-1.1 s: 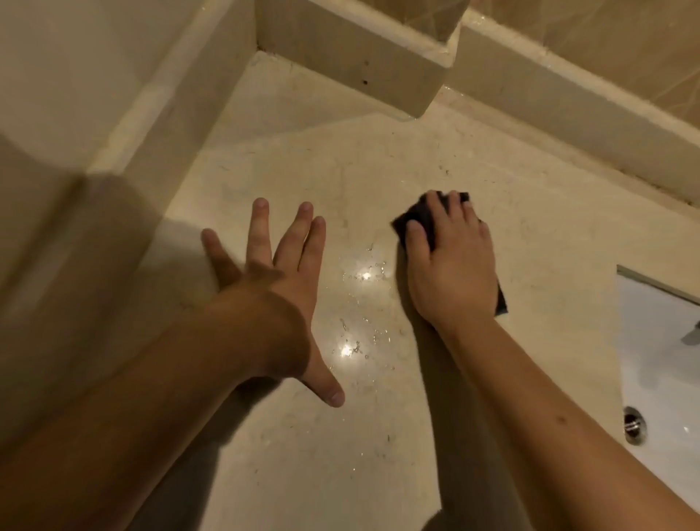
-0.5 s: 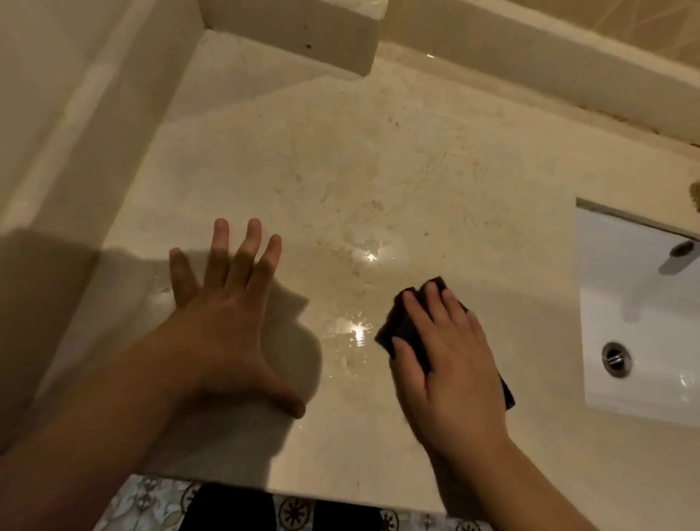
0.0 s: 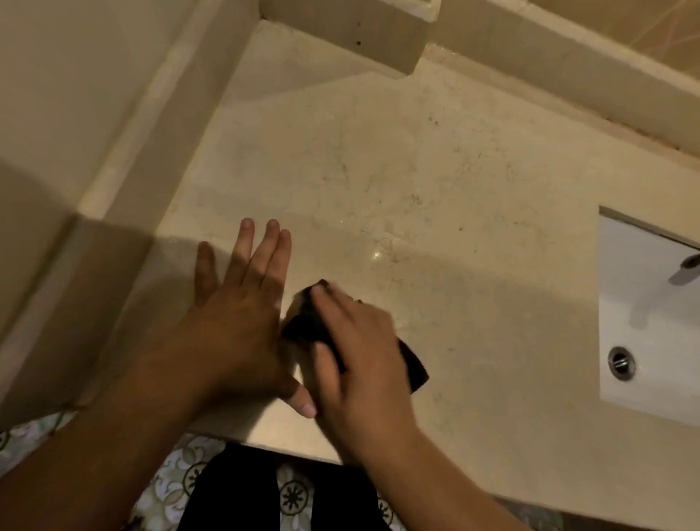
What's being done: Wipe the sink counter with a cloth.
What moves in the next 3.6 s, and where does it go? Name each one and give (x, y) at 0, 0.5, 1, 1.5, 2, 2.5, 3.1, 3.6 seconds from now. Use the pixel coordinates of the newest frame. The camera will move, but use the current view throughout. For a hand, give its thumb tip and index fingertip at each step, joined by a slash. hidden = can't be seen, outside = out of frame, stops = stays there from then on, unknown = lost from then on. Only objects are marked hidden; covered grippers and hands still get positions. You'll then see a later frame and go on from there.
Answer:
black cloth: (348, 345) (511, 372) (390, 281) (544, 289) (380, 284) (513, 348) (608, 366) (518, 410)
left hand: (320, 407)/(284, 231) (331, 409)/(303, 238) (390, 368)/(319, 211) (389, 367)/(327, 208) (370, 368)/(312, 205) (374, 382)/(346, 222) (456, 430)/(418, 374) (460, 457)/(401, 357)
right hand: (317, 340)/(320, 290) (485, 352)/(486, 322) (362, 261)/(367, 225) (526, 260)/(524, 247) (349, 256)/(356, 228) (483, 329)/(482, 302) (611, 341)/(594, 307) (492, 418)/(474, 379)

